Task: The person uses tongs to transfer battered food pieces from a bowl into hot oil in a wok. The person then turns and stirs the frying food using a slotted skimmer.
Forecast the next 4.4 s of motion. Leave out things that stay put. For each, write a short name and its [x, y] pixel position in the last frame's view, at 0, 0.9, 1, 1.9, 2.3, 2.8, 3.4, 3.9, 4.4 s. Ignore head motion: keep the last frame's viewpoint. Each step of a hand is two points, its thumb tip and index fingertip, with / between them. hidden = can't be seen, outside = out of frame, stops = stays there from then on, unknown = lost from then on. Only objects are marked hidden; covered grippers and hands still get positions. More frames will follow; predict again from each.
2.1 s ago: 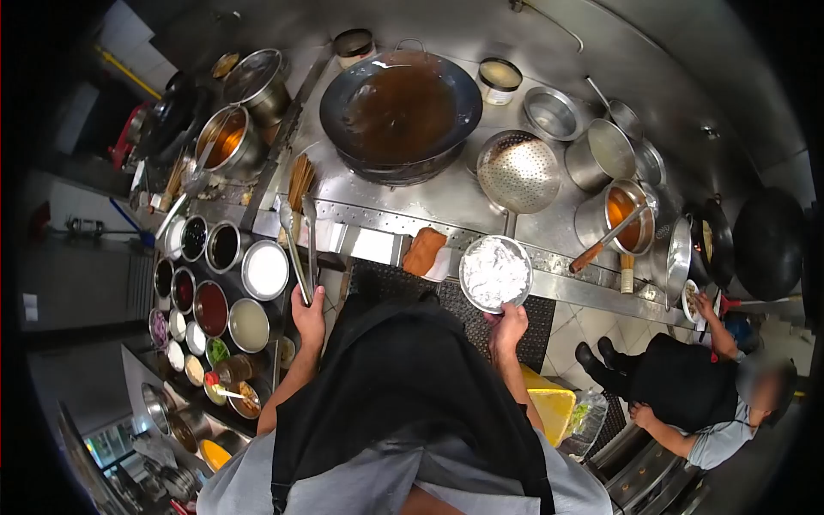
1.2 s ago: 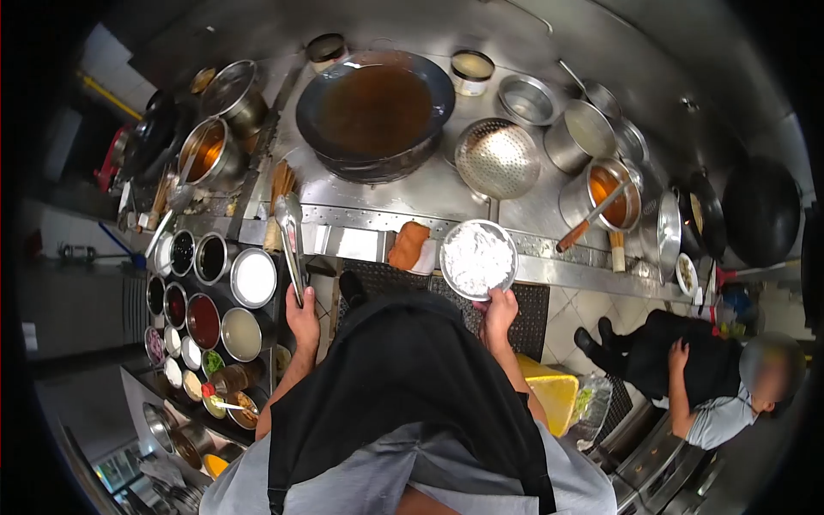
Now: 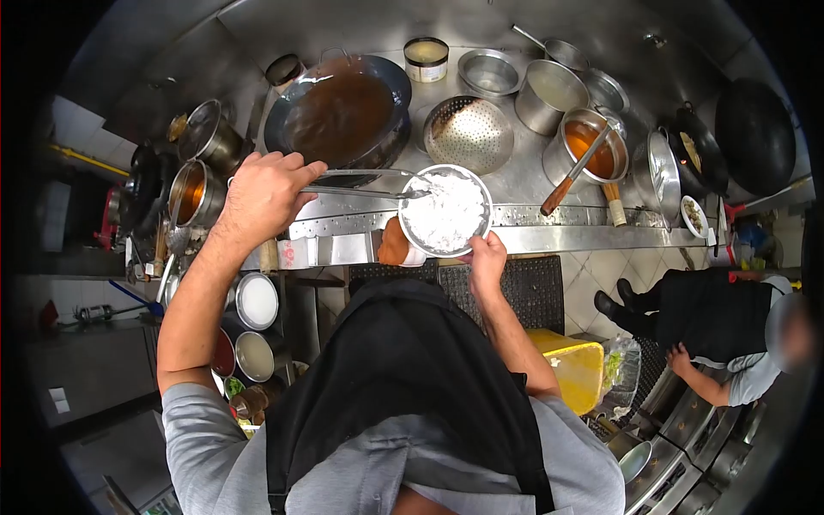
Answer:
metal tongs: [360, 184] [339, 154] [333, 151] [272, 79] [246, 23] outside [285, 69] [269, 71] [372, 148]
metal bowl of white batter: [445, 210] [438, 198] [437, 195] [429, 173] [422, 159] [419, 152] [450, 179] [458, 185] [448, 172]
clump of battered food strips: [431, 193] [435, 154] [435, 150] [438, 89] [428, 51] [363, 26] [337, 76] [328, 99] [328, 99]
left hand: [304, 200]/[319, 166] [253, 187]/[266, 141] [247, 186]/[260, 136] [178, 136]/[185, 76] [141, 93]/[149, 39] [144, 45]/[147, 15] [259, 85]/[257, 72] [246, 100]/[237, 85] [317, 160]/[329, 123]
right hand: [472, 237]/[468, 233] [464, 225]/[460, 219] [463, 222]/[459, 218] [453, 201]/[451, 197] [446, 185]/[444, 184] [441, 176]/[439, 179] [468, 210]/[465, 206] [475, 216]/[473, 212] [468, 201]/[466, 201]

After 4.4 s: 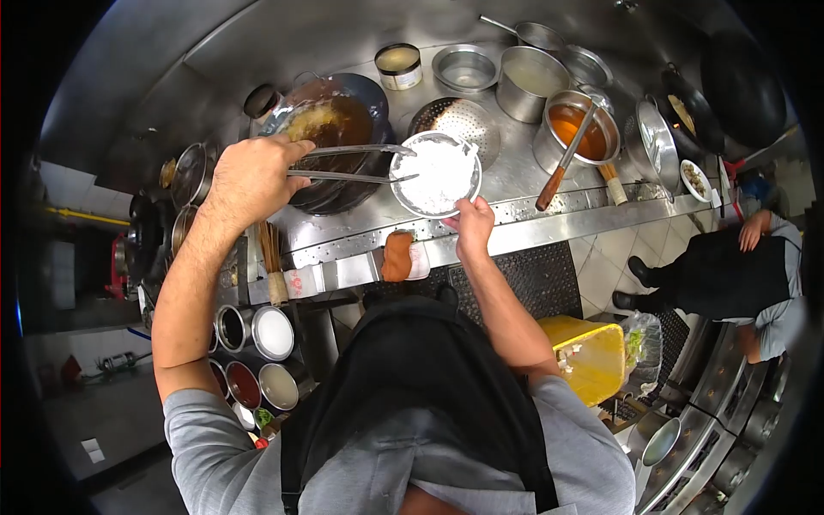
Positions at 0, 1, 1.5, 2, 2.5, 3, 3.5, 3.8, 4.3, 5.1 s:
metal tongs: [350, 164] [284, 130] [377, 164] [375, 152] [292, 126] [270, 124] [379, 170] [364, 164] [305, 122] [360, 154]
metal bowl of white batter: [435, 175] [440, 180] [439, 173] [437, 172] [429, 171] [433, 173] [418, 170] [421, 168] [417, 164] [438, 165]
small battered food piece: hidden hidden hidden [434, 156] [341, 115] [291, 132] hidden hidden hidden hidden
small battered food piece: hidden hidden hidden hidden hidden hidden hidden [426, 169] [386, 111] hidden
left hand: [300, 183]/[306, 146] [271, 151]/[263, 141] [332, 184]/[338, 149] [323, 169]/[331, 136] [259, 147]/[254, 129] [251, 152]/[240, 140] [335, 185]/[342, 153] [316, 178]/[322, 147] [252, 152]/[251, 122] [321, 170]/[324, 141]
right hand: [459, 201]/[457, 201] [463, 205]/[463, 207] [460, 199]/[459, 199] [459, 197]/[457, 197] [450, 195]/[449, 197] [455, 197]/[454, 199] [441, 193]/[439, 194] [444, 191]/[442, 193] [440, 188]/[440, 185] [458, 189]/[457, 187]

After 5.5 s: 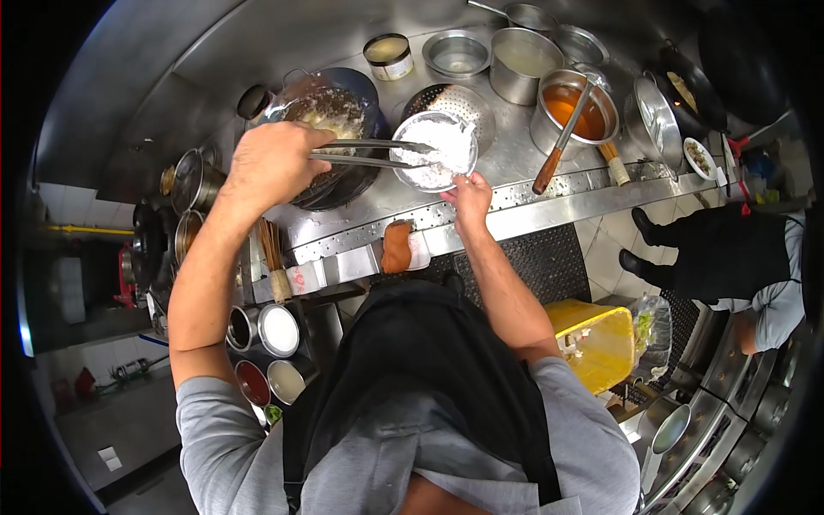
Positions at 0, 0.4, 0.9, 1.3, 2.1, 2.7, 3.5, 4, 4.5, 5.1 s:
metal tongs: [367, 153] [317, 121] [336, 131] [350, 155] [335, 121] [349, 154] [153, 135] [370, 138] [377, 149] [362, 112]
metal bowl of white batter: [434, 151] [433, 146] [418, 149] [423, 144] [415, 146] [429, 142] [426, 139] [419, 138] [436, 140] [436, 143]
battered food strips: hidden hidden hidden hidden hidden hidden [407, 69] [423, 141] [431, 147] [407, 123]
left hand: [320, 169]/[324, 139] [264, 149]/[266, 112] [288, 158]/[290, 121] [299, 179]/[305, 143] [283, 146]/[285, 112] [310, 184]/[302, 156] [174, 137]/[173, 80] [288, 165]/[292, 129] [300, 178]/[301, 141] [253, 146]/[257, 104]

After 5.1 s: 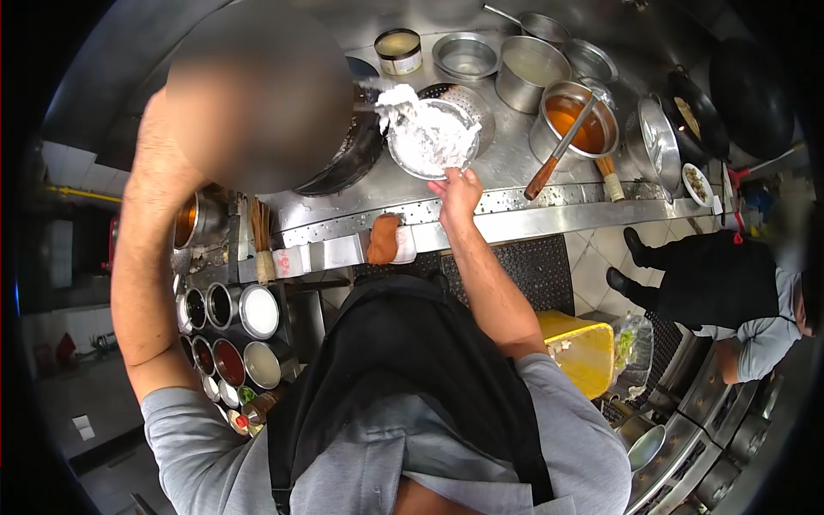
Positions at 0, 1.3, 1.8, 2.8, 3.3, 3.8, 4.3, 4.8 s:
metal tongs: [360, 97] hidden [222, 28] [381, 117] [394, 127] [342, 53] [371, 72] [361, 97]
metal bowl of white batter: [433, 139] [407, 138] [461, 151] [469, 137] [469, 130] [457, 126] stops
battered food strips: [398, 106] outside [276, 35] [338, 75] [338, 75] [338, 75] hidden hidden
battered food strips: hidden hidden hidden hidden [458, 133] [449, 76] [444, 95] [441, 110]
right hand: [449, 168]/[447, 166] [422, 171]/[425, 167] [475, 184]/[476, 180] [484, 169]/[483, 171] [482, 163]/[481, 162] [472, 160]/[471, 156] [466, 167]/[466, 169] [469, 167]/[468, 166]

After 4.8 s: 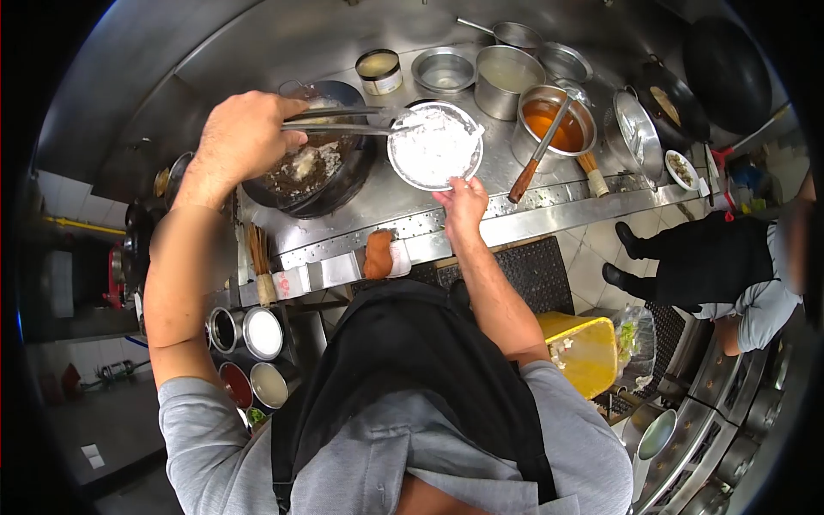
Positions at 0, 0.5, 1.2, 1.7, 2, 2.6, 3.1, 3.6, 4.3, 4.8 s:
metal tongs: [345, 121] [237, 26] [215, 138] [252, 116] [361, 146] [309, 100] [216, 35] hidden [218, 125] [269, 124]
metal bowl of white batter: [435, 145] [429, 146] [445, 154] [437, 153] [434, 149] [435, 149] [408, 142] [410, 144] [427, 158] [435, 163]
battered food strips: [418, 126] [387, 32] [270, 132] [281, 150] hidden hidden hidden hidden hidden hidden
large bunch of battered strips: hidden hidden hidden hidden [427, 145] [411, 105] [368, 40] [289, 22] [281, 125] [313, 125]
left hand: [293, 139]/[296, 108] [158, 78]/[158, 35] [183, 170]/[176, 153] [224, 153]/[218, 130] [316, 172]/[317, 134] [250, 135]/[253, 95] [151, 98]/[148, 57] unknown
right hand: [452, 178]/[451, 176] [449, 176]/[448, 172] [462, 184]/[464, 179] [458, 181]/[457, 179] [453, 178]/[457, 187] [453, 177]/[453, 179] [426, 168]/[428, 165] [428, 170]/[430, 166] [448, 184]/[446, 182] [456, 191]/[456, 188]

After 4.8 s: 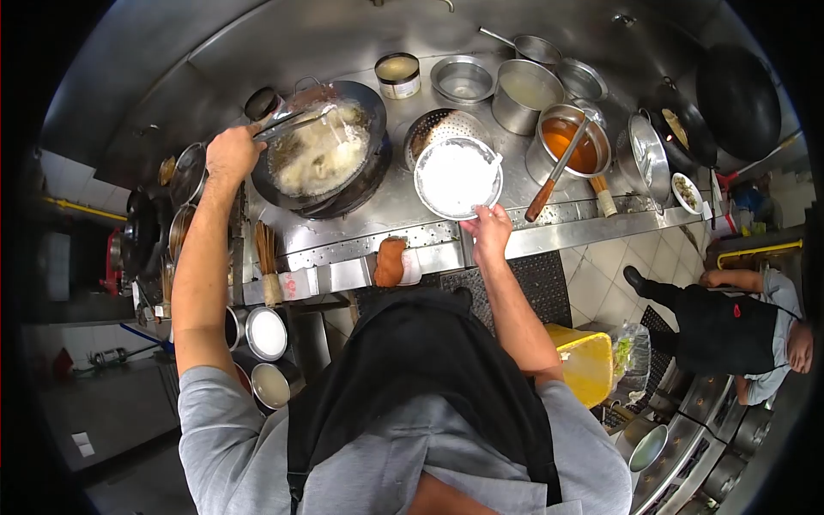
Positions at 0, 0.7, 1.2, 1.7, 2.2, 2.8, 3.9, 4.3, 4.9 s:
metal tongs: [291, 124] [264, 143] [382, 148] [392, 142] [264, 133] [322, 141] [267, 70] [217, 89] [244, 117]
metal bowl of white batter: [458, 178] [461, 178] [447, 177] [442, 177] [436, 174] [437, 174] [429, 163] [443, 167] [451, 174]
small battered food piece: hidden hidden hidden [463, 153] [314, 116] hidden hidden hidden hidden
long battered food strip: hidden hidden hidden hidden hidden hidden [386, 62] [293, 77] hidden
left hand: [262, 147]/[258, 128] [235, 167]/[228, 147] [341, 164]/[343, 131] [345, 153]/[352, 121] [229, 157]/[225, 137] [278, 167]/[278, 141] [212, 111]/[209, 74] [183, 121]/[176, 102] [227, 147]/[217, 134]
right hand: [477, 207]/[477, 204] [480, 205]/[480, 207] [469, 202]/[470, 208] [464, 200]/[464, 202] [458, 197]/[458, 198] [460, 198]/[463, 204] [450, 186]/[452, 187] [462, 192]/[463, 189] [471, 198]/[470, 198]

